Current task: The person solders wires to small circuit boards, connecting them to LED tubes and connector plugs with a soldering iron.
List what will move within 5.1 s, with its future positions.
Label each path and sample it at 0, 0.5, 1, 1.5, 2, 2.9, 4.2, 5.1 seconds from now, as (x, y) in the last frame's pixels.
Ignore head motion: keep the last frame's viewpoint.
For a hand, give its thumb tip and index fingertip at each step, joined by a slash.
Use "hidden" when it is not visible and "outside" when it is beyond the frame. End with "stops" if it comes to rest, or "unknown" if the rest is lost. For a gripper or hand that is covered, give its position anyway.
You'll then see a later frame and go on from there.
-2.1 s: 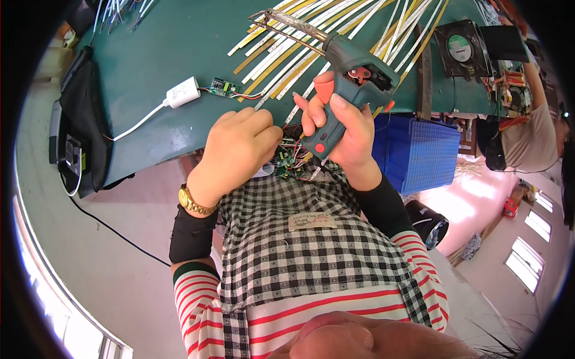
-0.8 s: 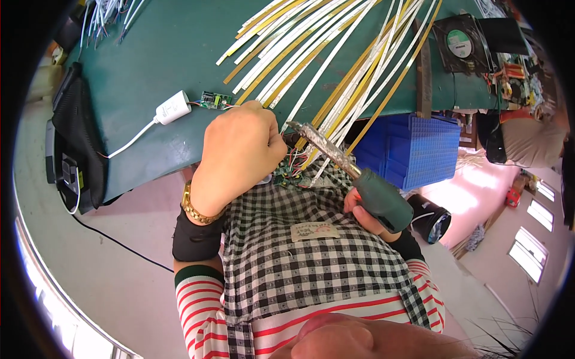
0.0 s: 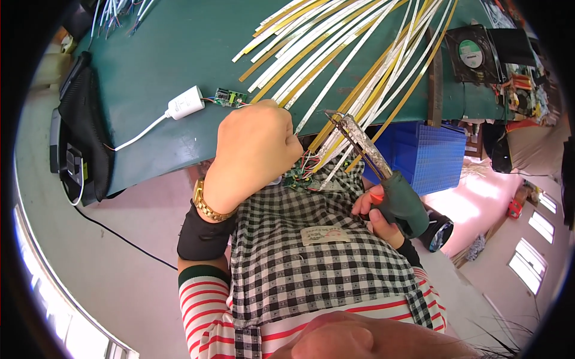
green soldering gun: (394, 188) (416, 154) (436, 101) (443, 76) (441, 71) (440, 73) (452, 89) (456, 95)
white connector plug with circuit board and cable: (186, 103) (186, 103) (186, 103) (186, 103) (191, 106) (275, 139) (259, 170) (259, 170)
white connector plug with circuit board and cable: hidden hidden outside outside outside outside outside (148, 55)
left hand: (283, 138)/(277, 138) (283, 137)/(278, 138) (285, 136)/(279, 138) (284, 138)/(278, 141) (193, 120)/(191, 89) (284, 146)/(281, 126) outside (209, 44)/(214, 28)
right hand: (368, 213)/(368, 186) (382, 179)/(384, 149) (411, 132)/(408, 104) (431, 99)/(423, 77) (429, 96)/(418, 74) (427, 93)/(419, 72) (435, 107)/(436, 87) (436, 112)/(439, 88)

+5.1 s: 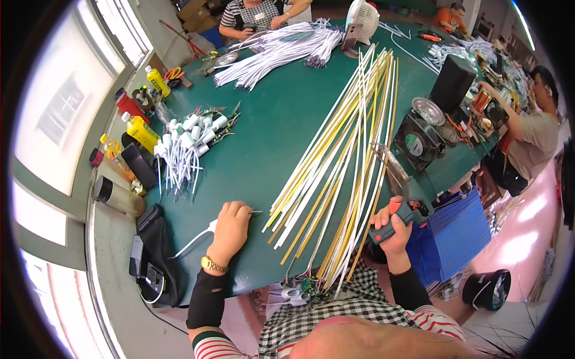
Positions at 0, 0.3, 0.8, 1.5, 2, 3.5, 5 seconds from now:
green soldering gun: (406, 193) (412, 197) (411, 196) (398, 217) (388, 232) (348, 268) (342, 223)
white connector plug with circuit board and cable: (216, 226) (223, 238) (230, 259) (236, 266) (234, 263) stops
left hand: (248, 219)/(249, 209) (253, 221)/(253, 217) (263, 246)/(259, 246) (272, 252)/(272, 250) stops

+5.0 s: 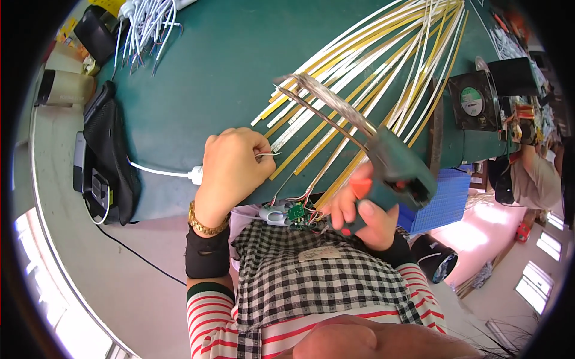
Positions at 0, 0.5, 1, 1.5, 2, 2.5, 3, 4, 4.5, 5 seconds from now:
green soldering gun: (385, 154) (330, 104) (324, 108) (322, 107) (313, 107) (314, 104) (316, 102) (362, 193) (341, 205) (342, 208)
white connector plug with circuit board and cable: (199, 175) (204, 177) (205, 179) (207, 176) (205, 178) (209, 174) (210, 170) stops
left hand: (261, 156)/(258, 151) (270, 160)/(270, 159) (271, 163)/(271, 156) (271, 168)/(275, 158) (265, 164)/(266, 158) (269, 159)/(268, 159) (270, 159)/(268, 162) (269, 153)/(269, 155) stops
right hand: (363, 202)/(351, 172) (315, 147)/(302, 122) (324, 143)/(299, 129) (327, 141)/(300, 128) (315, 141)/(288, 133) (315, 129)/(289, 129) (323, 124)/(291, 123) (345, 226)/(340, 198) (330, 234)/(328, 211) (330, 233)/(326, 223)

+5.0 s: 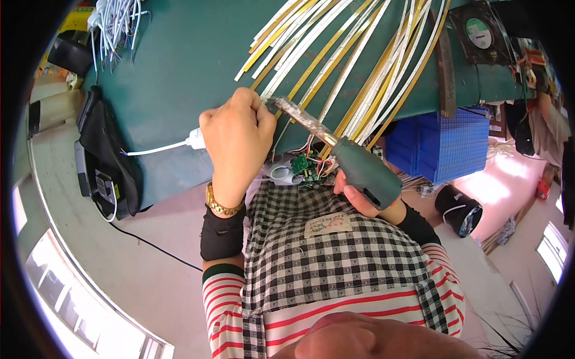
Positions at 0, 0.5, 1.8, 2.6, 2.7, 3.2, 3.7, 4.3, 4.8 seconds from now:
green soldering gun: (352, 160) (382, 141) (383, 132) (349, 158) (345, 156) (364, 157) (379, 148) (391, 137) (405, 126)
right hand: (342, 188)/(336, 178) (367, 182)/(358, 146) (377, 168)/(360, 138) (348, 191)/(339, 170) (343, 193)/(337, 178) (357, 191)/(345, 170) (364, 186)/(357, 156) (374, 173)/(366, 142) (388, 157)/(385, 129)

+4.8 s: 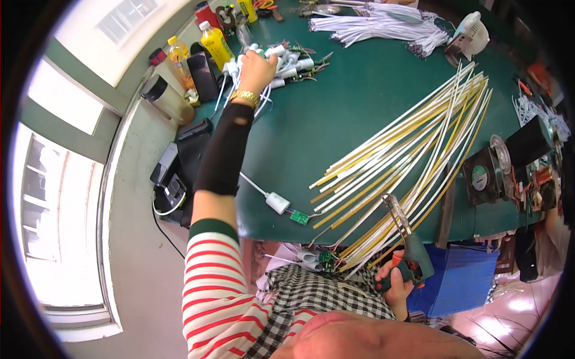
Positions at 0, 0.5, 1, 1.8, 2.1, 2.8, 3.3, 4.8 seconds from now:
green soldering gun: (411, 250) (413, 255) (380, 244) (379, 250) (385, 258) (385, 250) (398, 234) (374, 262)
white connector plug with circuit board and cable: (278, 203) (278, 203) (278, 203) (278, 203) (278, 203) (278, 203) (290, 206) (305, 254)
white connector plug with circuit board and cable: (268, 56) (275, 106) (307, 287) (321, 281) (319, 278) (322, 273) (314, 270) (292, 245)
left hand: (272, 57)/(254, 54) (279, 122)/(286, 108) (328, 262)/(324, 285) (333, 279)/(334, 284) (348, 286)/(343, 286) (344, 275)/(347, 272) (294, 197)/(293, 195) (314, 218)/(312, 218)
right hand: (394, 269)/(397, 251) (389, 272)/(395, 256) (346, 276)/(359, 245) (345, 282)/(359, 256) (354, 283)/(366, 259) (351, 275)/(367, 250) (358, 261)/(379, 234) (357, 283)/(360, 262)

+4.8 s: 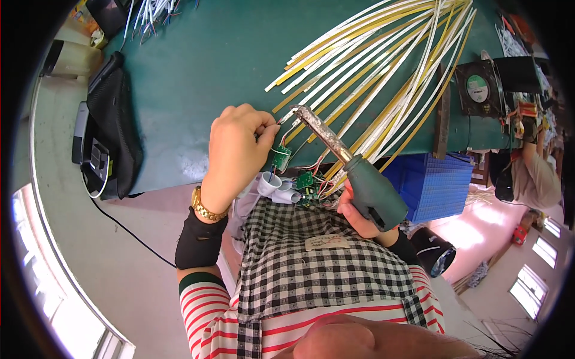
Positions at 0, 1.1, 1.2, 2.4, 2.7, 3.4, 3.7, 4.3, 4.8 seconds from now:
green soldering gun: (361, 178) (354, 174) (354, 174) (393, 168) (388, 172) (368, 182) (361, 179) (358, 176) (378, 175)
white connector plug with circuit board and cable: (250, 175) (246, 186) stops
right hand: (342, 205)/(344, 181) (344, 210)/(343, 199) (344, 210)/(343, 200) (367, 203)/(369, 170) (363, 209)/(364, 173) (351, 215)/(350, 183) (349, 214)/(347, 188) (348, 206)/(348, 204) (356, 205)/(354, 184)

